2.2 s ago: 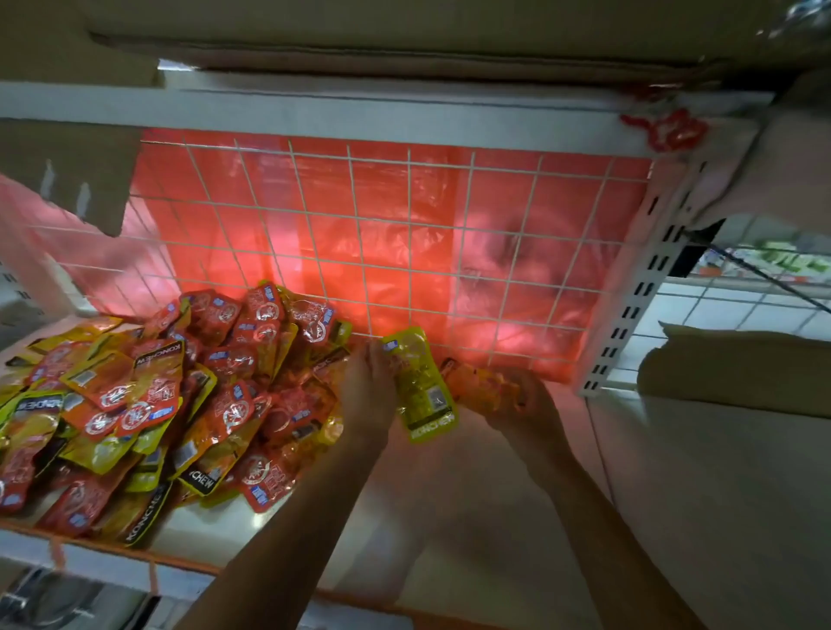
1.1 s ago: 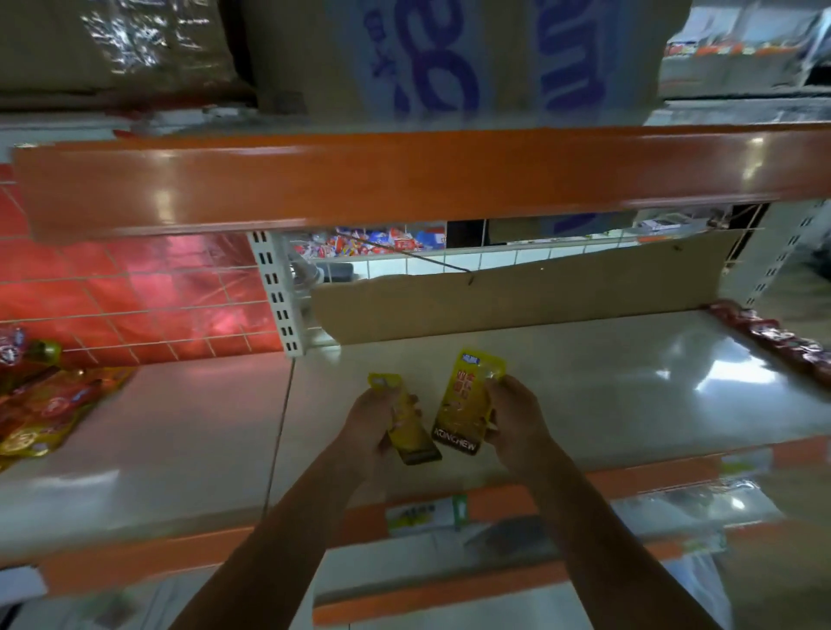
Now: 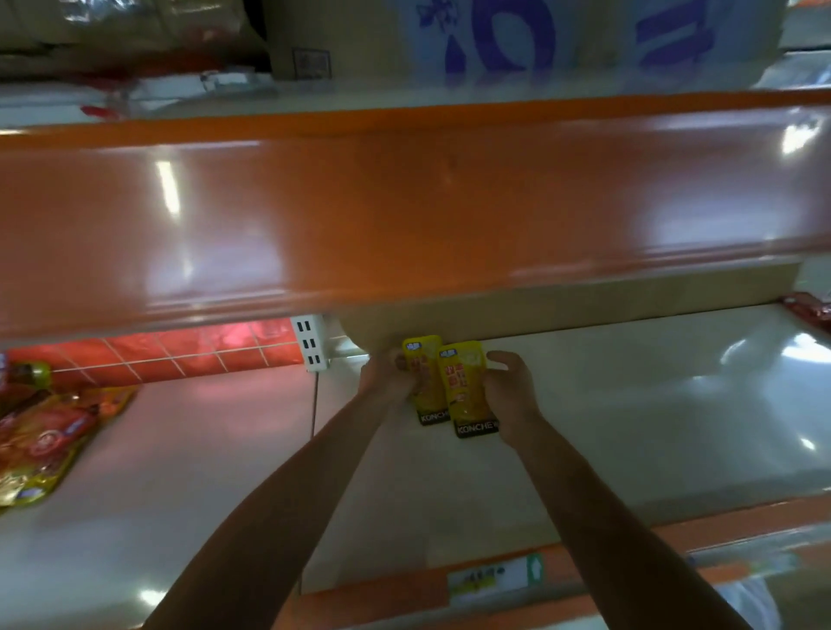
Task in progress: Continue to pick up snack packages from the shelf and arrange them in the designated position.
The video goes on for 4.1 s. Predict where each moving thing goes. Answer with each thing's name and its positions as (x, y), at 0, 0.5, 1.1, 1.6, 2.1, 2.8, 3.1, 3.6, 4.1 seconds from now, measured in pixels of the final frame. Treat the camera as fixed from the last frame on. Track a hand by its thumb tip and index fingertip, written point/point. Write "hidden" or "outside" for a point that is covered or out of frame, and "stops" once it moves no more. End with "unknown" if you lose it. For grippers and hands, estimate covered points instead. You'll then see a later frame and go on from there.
yellow Konchew snack packet: (426, 379) (454, 369) (447, 366) (453, 357) stops
yellow Konchew snack packet: (467, 388) (493, 384) (487, 387) (476, 393) stops
left hand: (425, 374)/(424, 360) (458, 361)/(451, 369) (449, 368)/(434, 354) (445, 379)/(441, 364) (445, 379)/(446, 369) (451, 383)/(439, 363) (446, 387)/(433, 369) (393, 405)/(379, 383) (140, 470)/(122, 432)
right hand: (490, 373)/(486, 353) (507, 364)/(507, 346) (505, 370)/(501, 350) (491, 372)/(494, 365) (470, 370)/(490, 372) (483, 374)/(496, 372) (485, 372)/(491, 366) (401, 407)/(396, 388) (158, 457)/(162, 425)

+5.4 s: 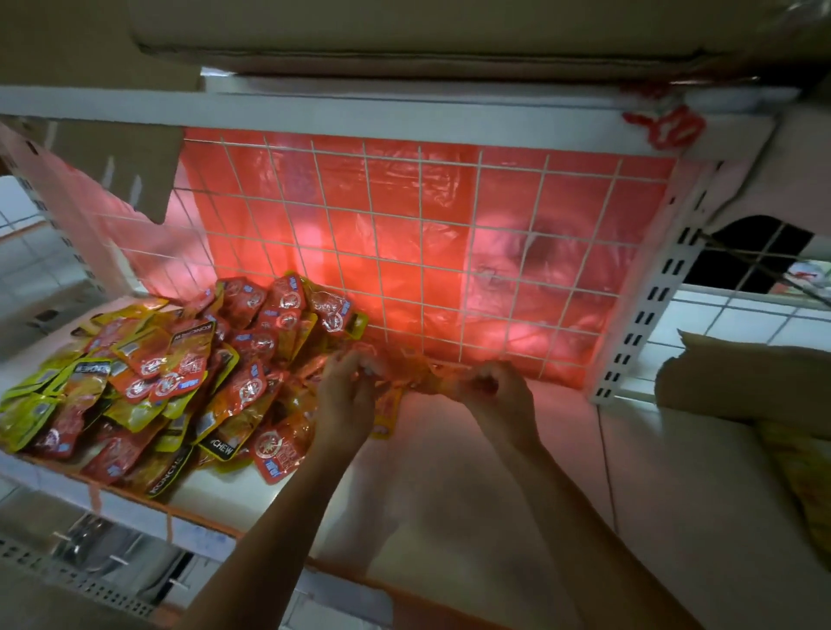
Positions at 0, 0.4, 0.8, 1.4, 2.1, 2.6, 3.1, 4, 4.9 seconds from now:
red Konchew snack packet: (384, 368) (531, 409) (805, 535) outside outside outside outside hidden outside
red Konchew snack packet: (448, 382) (620, 436) outside outside outside outside outside outside outside
left hand: (370, 375)/(386, 375) (513, 411)/(506, 406) (793, 518)/(807, 497) outside outside outside outside outside outside
right hand: (449, 386)/(461, 379) (616, 436)/(649, 390) outside outside outside outside outside outside outside

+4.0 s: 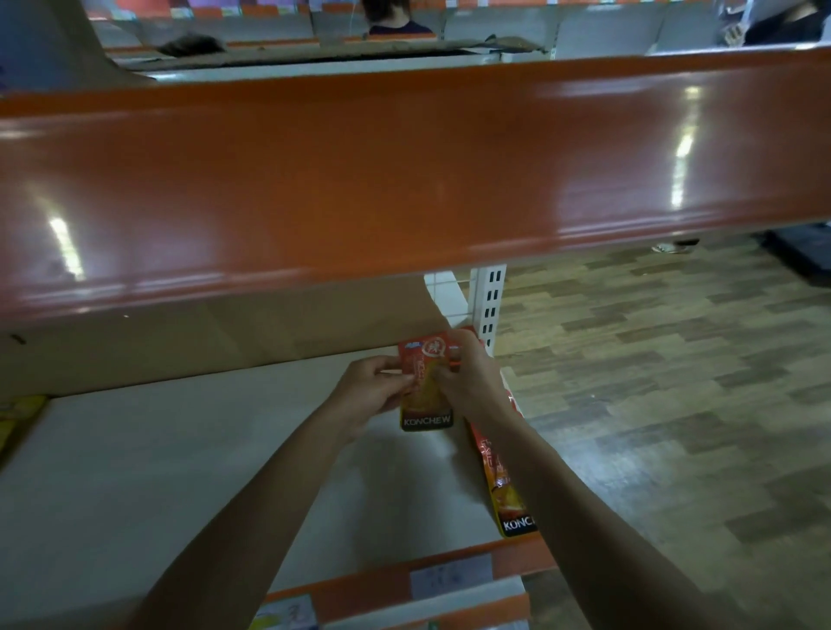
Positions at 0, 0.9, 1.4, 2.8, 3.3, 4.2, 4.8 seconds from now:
red Konchew snack packet: (426, 383) (443, 394) (441, 392) hidden hidden hidden hidden
left hand: (411, 377)/(411, 366) (423, 385)/(414, 374) (419, 375)/(405, 375) outside outside outside outside
right hand: (439, 364)/(442, 335) (476, 378)/(464, 365) (467, 381)/(456, 370) outside outside outside outside

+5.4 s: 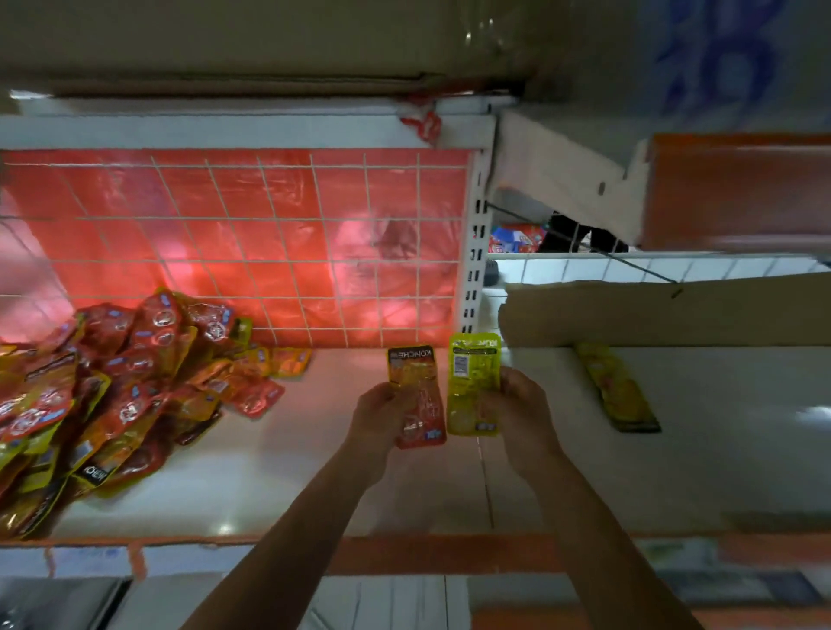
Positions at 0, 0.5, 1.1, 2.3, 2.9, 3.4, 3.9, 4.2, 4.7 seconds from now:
red Konchew snack packet: (415, 396) (578, 424) (602, 425) (608, 410) (724, 402) outside outside outside outside
yellow Konchew snack packet: (474, 384) (627, 412) (651, 432) (629, 416) (611, 396) stops
left hand: (415, 395)/(422, 395) (587, 418)/(587, 421) (601, 418)/(605, 419) (610, 414)/(615, 404) (730, 401)/(728, 396) outside outside outside outside
right hand: (475, 399)/(465, 378) (638, 416)/(648, 410) (673, 417)/(659, 409) (666, 409)/(650, 389) (764, 410)/(769, 393) outside outside outside outside

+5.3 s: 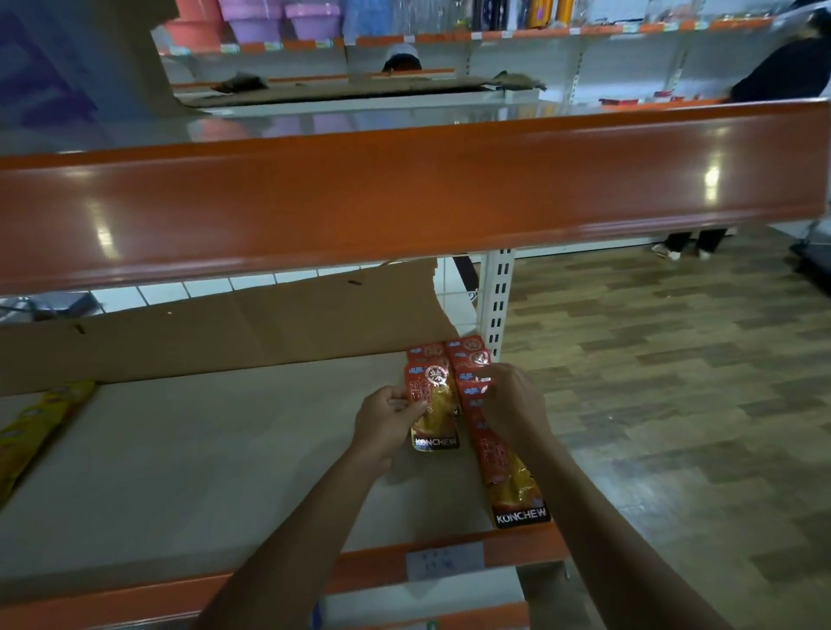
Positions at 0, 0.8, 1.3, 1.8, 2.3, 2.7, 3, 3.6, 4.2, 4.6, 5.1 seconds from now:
red Konchew snack packet: (432, 407) (441, 408) (442, 408) (443, 411) (435, 391) (430, 386) (432, 384) (446, 403) stops
left hand: (427, 402)/(415, 397) (434, 398)/(411, 390) (437, 395)/(418, 377) (444, 400)/(418, 379) (422, 381)/(413, 362) (423, 382)/(418, 361) (423, 382)/(418, 364) (226, 445)/(228, 411) outside outside outside
right hand: (491, 388)/(479, 380) (493, 393)/(483, 380) (493, 397)/(482, 385) (492, 398)/(480, 381) (422, 421)/(425, 396) (420, 423)/(422, 394) (420, 416)/(420, 390) (235, 466)/(230, 420) outside outside outside

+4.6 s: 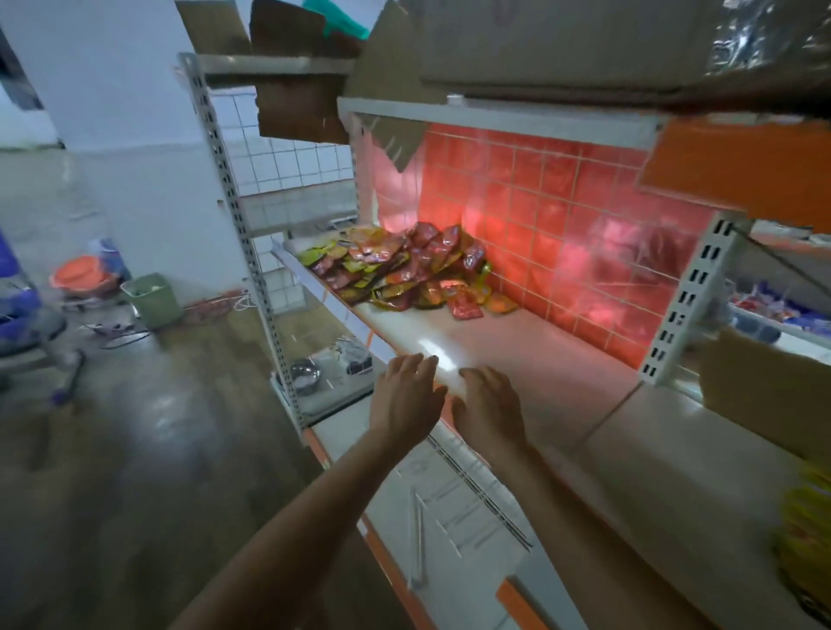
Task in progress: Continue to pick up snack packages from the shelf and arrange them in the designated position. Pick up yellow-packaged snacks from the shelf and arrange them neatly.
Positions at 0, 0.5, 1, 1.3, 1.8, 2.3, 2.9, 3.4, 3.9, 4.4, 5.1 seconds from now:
red Konchew snack packet: hidden hidden hidden (404, 258) (456, 298) (542, 364) outside outside hidden hidden hidden
red Konchew snack packet: hidden hidden (411, 277) (424, 280) (482, 314) (566, 381) outside outside hidden hidden hidden
left hand: (443, 382)/(433, 351) (387, 299)/(389, 285) (395, 296)/(398, 280) (401, 247)/(400, 260) (458, 277)/(453, 297) (553, 344)/(557, 357) outside outside unknown
right hand: (456, 392)/(461, 365) (408, 303)/(412, 293) (415, 283)/(428, 271) (437, 275)/(435, 266) (488, 302)/(500, 300) (583, 386)/(584, 367) outside unknown

